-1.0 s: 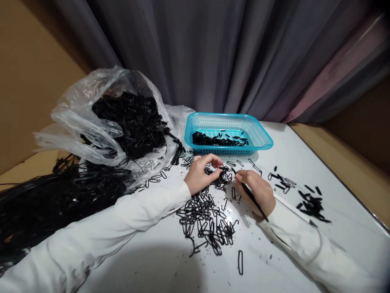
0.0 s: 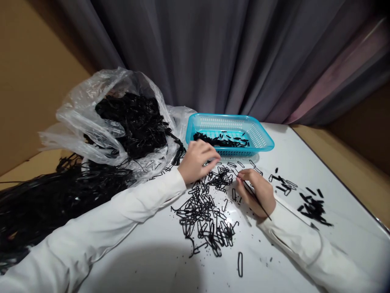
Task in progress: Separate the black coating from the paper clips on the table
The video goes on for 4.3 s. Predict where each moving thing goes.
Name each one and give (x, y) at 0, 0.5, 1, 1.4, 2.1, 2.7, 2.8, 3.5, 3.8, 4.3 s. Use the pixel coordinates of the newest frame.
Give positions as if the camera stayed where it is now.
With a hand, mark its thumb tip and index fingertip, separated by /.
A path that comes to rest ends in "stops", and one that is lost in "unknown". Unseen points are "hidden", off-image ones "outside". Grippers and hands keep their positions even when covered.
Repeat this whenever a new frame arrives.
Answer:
thin black pick tool: (253, 196) (250, 194) (244, 192) (245, 191) (248, 192) (251, 192) (250, 192) (243, 194) (244, 198) (246, 198)
left hand: (218, 159)/(219, 159) (221, 172)/(220, 172) (223, 175)/(220, 172) (219, 168)/(218, 169) (221, 167)/(219, 169) (222, 167)/(219, 170) stops
right hand: (239, 181)/(237, 182) (235, 181)/(236, 181) (230, 183)/(229, 182) (231, 182)/(230, 180) (234, 181)/(232, 183) (235, 183)/(233, 181) (235, 183)/(233, 182) (231, 183)/(230, 184) stops

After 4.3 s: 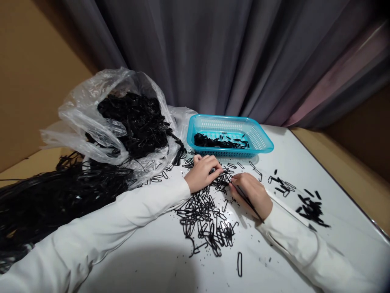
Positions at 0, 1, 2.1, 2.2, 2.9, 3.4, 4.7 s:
thin black pick tool: (246, 199) (246, 199) hidden hidden (249, 194) (250, 193) (252, 186)
small black coated clip piece: hidden (224, 172) (227, 172) (226, 172) (230, 174) (230, 171) (212, 136)
left hand: (224, 170)/(219, 173) (224, 171)/(221, 171) (225, 172)/(221, 172) (225, 172)/(221, 172) (227, 173)/(224, 175) (224, 168)/(225, 170) (212, 135)/(208, 140)
right hand: (233, 186)/(231, 187) (235, 185)/(232, 188) (233, 187)/(226, 182) (235, 185)/(227, 179) (235, 177)/(232, 175) (235, 177)/(233, 174) (239, 175)/(235, 174)

